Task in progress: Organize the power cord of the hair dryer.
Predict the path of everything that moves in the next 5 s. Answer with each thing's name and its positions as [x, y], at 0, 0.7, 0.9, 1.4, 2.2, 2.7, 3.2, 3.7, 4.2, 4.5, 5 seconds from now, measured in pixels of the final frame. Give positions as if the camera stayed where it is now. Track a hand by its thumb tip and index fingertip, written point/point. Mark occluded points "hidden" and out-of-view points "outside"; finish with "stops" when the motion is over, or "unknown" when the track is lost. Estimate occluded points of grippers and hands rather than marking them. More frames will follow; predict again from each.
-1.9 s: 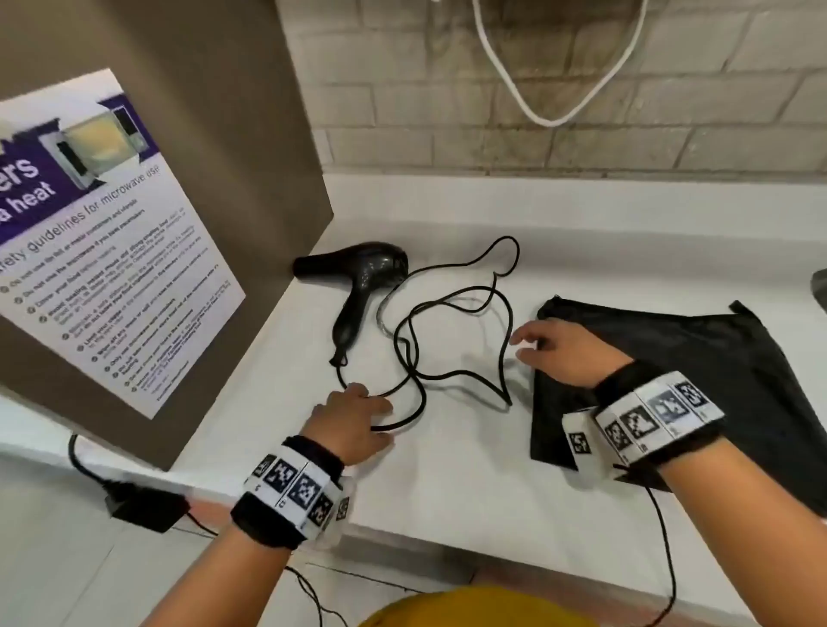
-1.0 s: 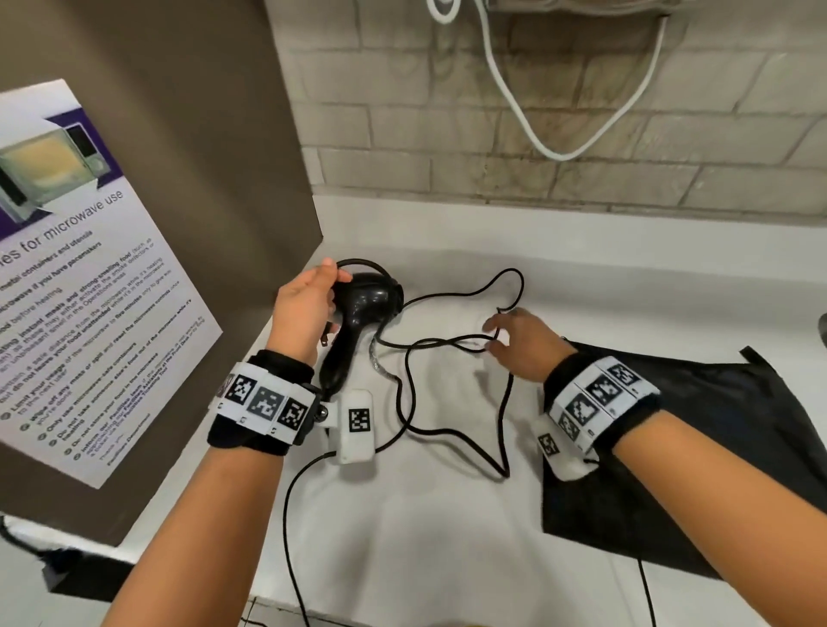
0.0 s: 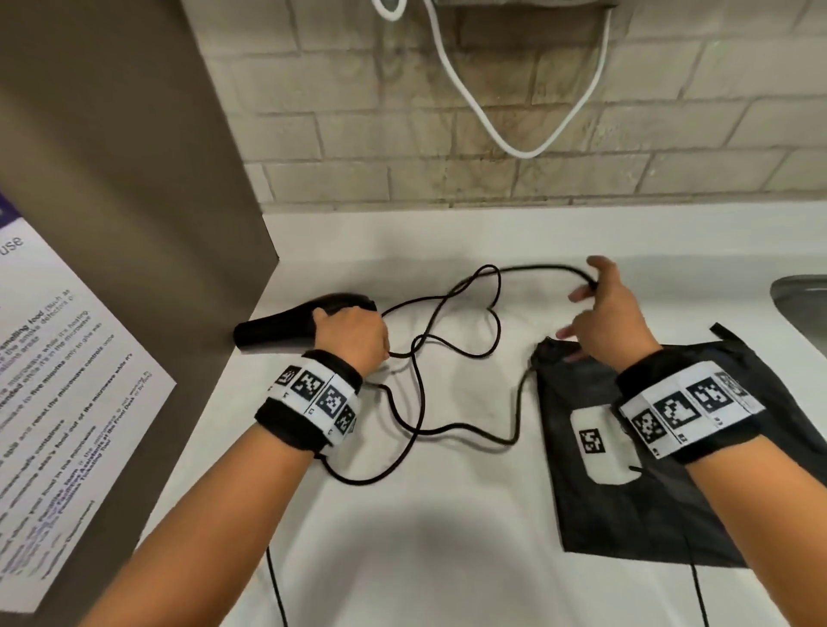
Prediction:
black hair dryer power cord: [433, 343] [448, 347] [451, 343] [440, 345] [446, 352] [450, 356] [460, 370] [466, 346] [453, 349] [455, 341] [458, 319]
left hand: [381, 345]/[379, 345] [404, 357]/[410, 360] [443, 356]/[411, 363] [433, 346]/[426, 350] [397, 340]/[384, 353] [439, 385]/[442, 368] [463, 494]/[459, 490] [417, 302]/[415, 315] [399, 333]/[393, 337] [396, 329]/[406, 311] [357, 270]/[377, 288]
right hand: [581, 316]/[576, 267] [549, 345]/[522, 297] [521, 320]/[481, 291] [477, 337]/[459, 331] [566, 258]/[563, 252] [544, 327]/[532, 319] [526, 402]/[547, 417] [513, 336]/[507, 353] [523, 321]/[531, 325] [524, 286]/[511, 283] [497, 342]/[488, 351]

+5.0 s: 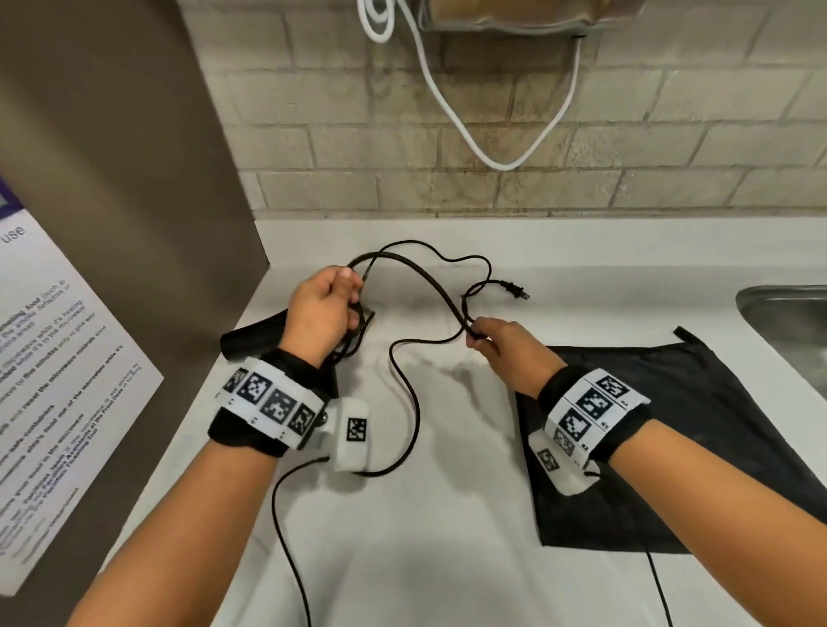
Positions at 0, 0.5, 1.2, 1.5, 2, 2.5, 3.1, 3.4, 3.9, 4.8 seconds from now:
black hair dryer power cord: [439, 317] [419, 287] [405, 296] [398, 316] [391, 327] [426, 315] [422, 298] [427, 301] [431, 340] [430, 347]
left hand: [344, 269]/[362, 285] [436, 317]/[433, 282] [418, 315]/[419, 294] [380, 284]/[393, 308] [361, 257]/[378, 283] [346, 219]/[365, 243] [342, 220]/[358, 224] [344, 230]/[358, 235] [362, 293]/[369, 322] [347, 294]/[338, 282]
right hand: [477, 340]/[468, 348] [445, 279]/[432, 274] [428, 286]/[418, 289] [442, 278]/[435, 280] [466, 297]/[457, 286] [559, 344]/[552, 335] [456, 324]/[452, 328] [504, 291]/[499, 295] [509, 285]/[499, 281] [447, 360]/[441, 365]

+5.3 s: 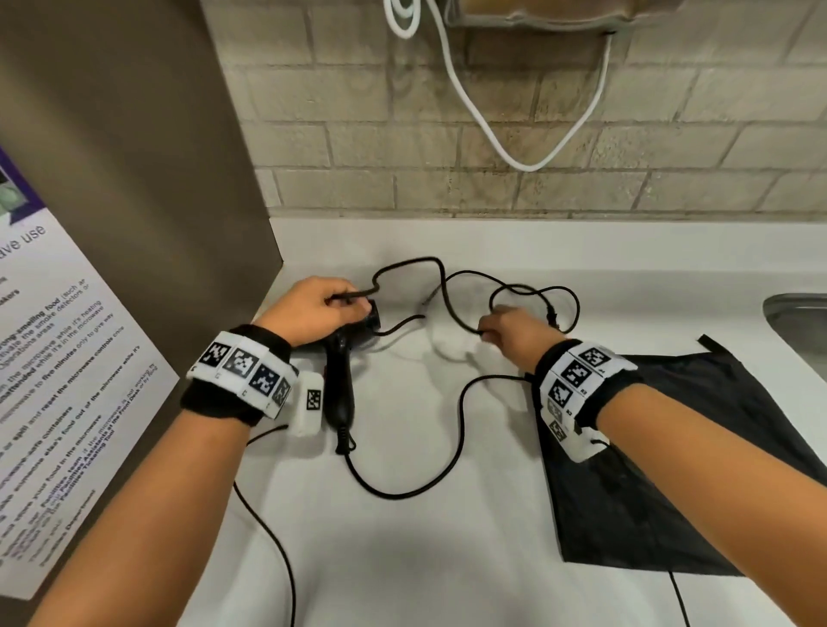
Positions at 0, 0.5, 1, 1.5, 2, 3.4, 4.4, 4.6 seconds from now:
black hair dryer: [341, 340] [341, 340] [341, 340] [328, 346] [330, 351] [356, 395] [352, 382] [347, 381]
black hair dryer power cord: [455, 321] [448, 336] [453, 330] [460, 351] [456, 336] [429, 305] [390, 268] [389, 269]
left hand: [366, 303]/[368, 312] [396, 414]/[391, 420] [412, 403]/[413, 383] [320, 431]/[366, 408] [346, 447]/[367, 415] [294, 181]/[332, 185] [327, 132]/[411, 220] [350, 161]/[409, 222]
right hand: [484, 335]/[483, 337] [469, 356]/[460, 342] [508, 344]/[504, 315] [452, 477]/[436, 463] [459, 349]/[453, 357] [445, 256]/[439, 259] [364, 197]/[363, 155] [369, 181]/[380, 192]

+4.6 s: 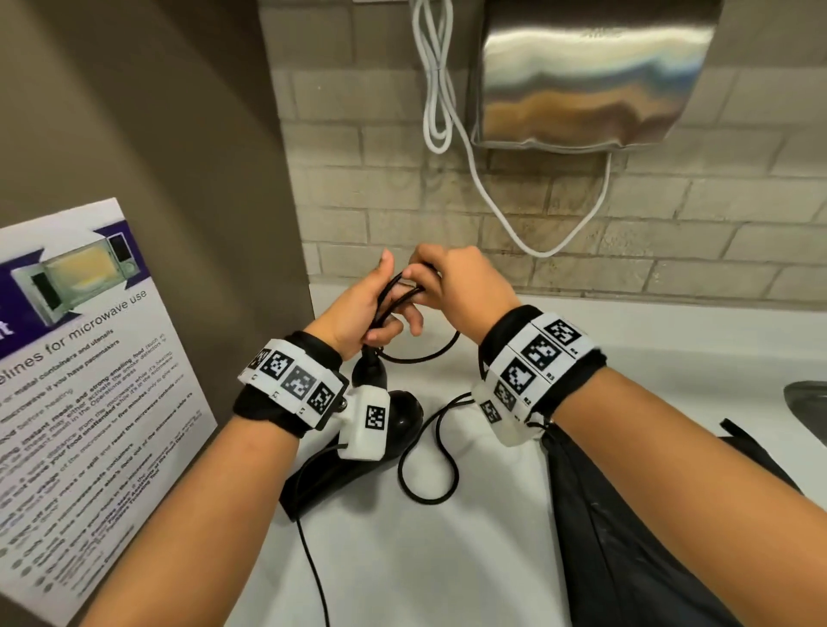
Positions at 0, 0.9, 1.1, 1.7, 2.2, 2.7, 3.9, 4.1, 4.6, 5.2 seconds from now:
black hair dryer power cord: [416, 339] [421, 334] [419, 330] [416, 332] [415, 333] [409, 316] [428, 324] [430, 327] [425, 332] [423, 331]
left hand: [390, 250]/[435, 301] [400, 267]/[420, 305] [396, 266]/[414, 305] [391, 262]/[412, 296] [391, 265]/[391, 297] [341, 250]/[373, 253] [403, 266]/[423, 298] [399, 280]/[429, 301] [408, 269]/[425, 298] [399, 268]/[413, 291]
right hand: [404, 266]/[412, 275] [426, 264]/[425, 271] [437, 253]/[433, 265] [433, 266]/[430, 282] [432, 276]/[430, 293] [429, 402]/[431, 403] [440, 262]/[440, 308] [438, 265]/[455, 301] [433, 263]/[448, 306] [437, 276]/[444, 309]

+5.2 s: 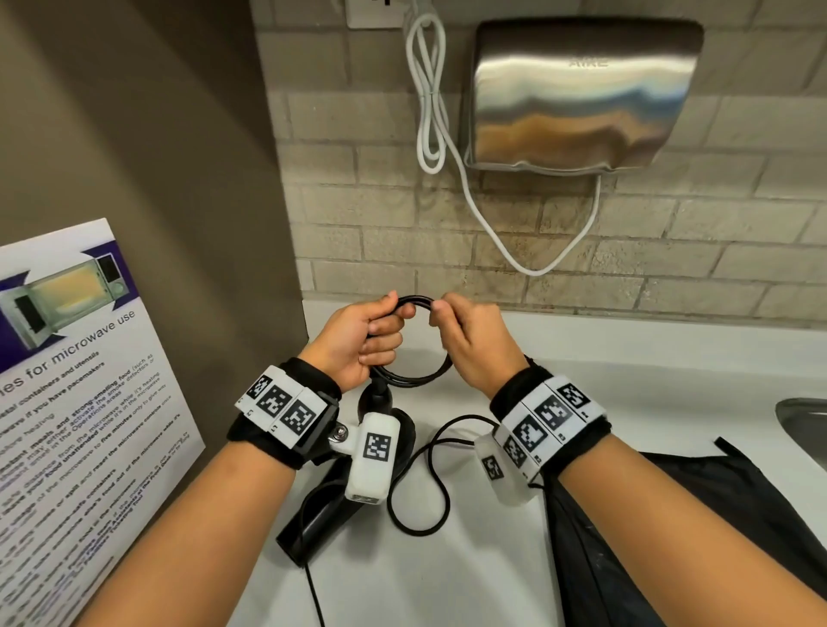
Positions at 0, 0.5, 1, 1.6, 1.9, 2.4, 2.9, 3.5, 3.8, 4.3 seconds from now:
black hair dryer: [382, 459] [365, 456] [375, 454] [374, 459] [373, 461] [361, 463] [359, 461] [366, 457] stops
black hair dryer power cord: [416, 352] [380, 326] [397, 340] [405, 347] [402, 335] [389, 335] [379, 326] [403, 333] [393, 327] [389, 326]
left hand: [392, 288]/[406, 312] [322, 281]/[353, 274] [395, 282]/[434, 305] [383, 289]/[414, 325] [357, 281]/[389, 301] [316, 269]/[354, 279] [301, 270]/[339, 276] [368, 293]/[402, 311] [350, 273]/[369, 294] [341, 275]/[367, 290]
right hand: [430, 297]/[437, 330] [480, 404]/[485, 413] [409, 343]/[403, 332] [415, 304]/[416, 337] [440, 371]/[446, 345] [491, 361]/[480, 370] [520, 460]/[499, 468] [438, 317]/[433, 287] [431, 346]/[421, 345] [489, 324]/[484, 329]

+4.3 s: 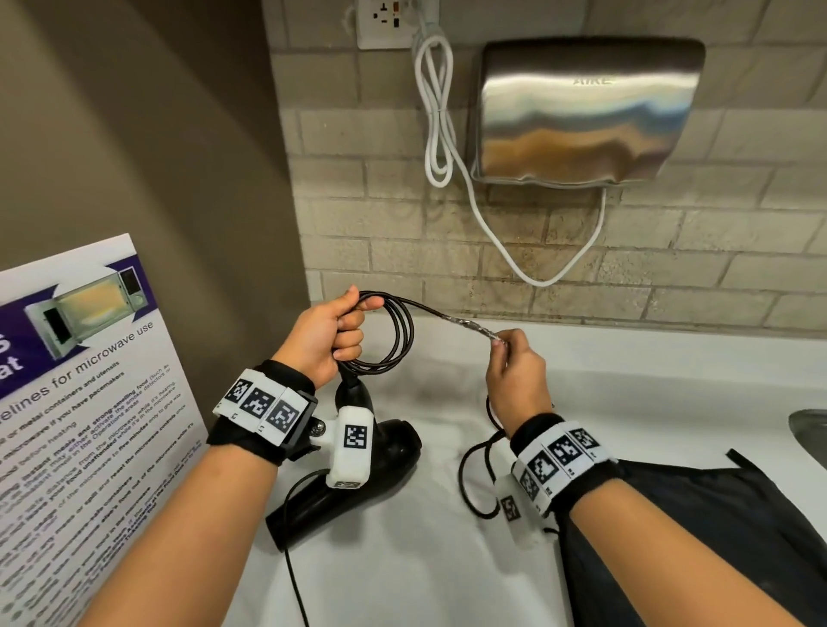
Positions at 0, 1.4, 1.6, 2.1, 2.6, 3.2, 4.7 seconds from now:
black hair dryer: [375, 465] [377, 473] [380, 478] [390, 467] [388, 472] [387, 475] [375, 487]
black hair dryer power cord: [398, 336] [371, 345] [375, 346] [430, 357] [425, 356] [429, 358] [428, 348]
left hand: [352, 286]/[377, 302] [347, 291]/[367, 290] [376, 295]/[391, 289] [404, 289]/[458, 345] [413, 314]/[433, 340] [412, 298]/[442, 357] [401, 292]/[421, 323]
right hand: [497, 335]/[492, 339] [446, 448]/[408, 399] [446, 424]/[415, 400] [445, 294]/[433, 289] [477, 307]/[430, 278] [452, 288]/[446, 279] [452, 295]/[419, 308]

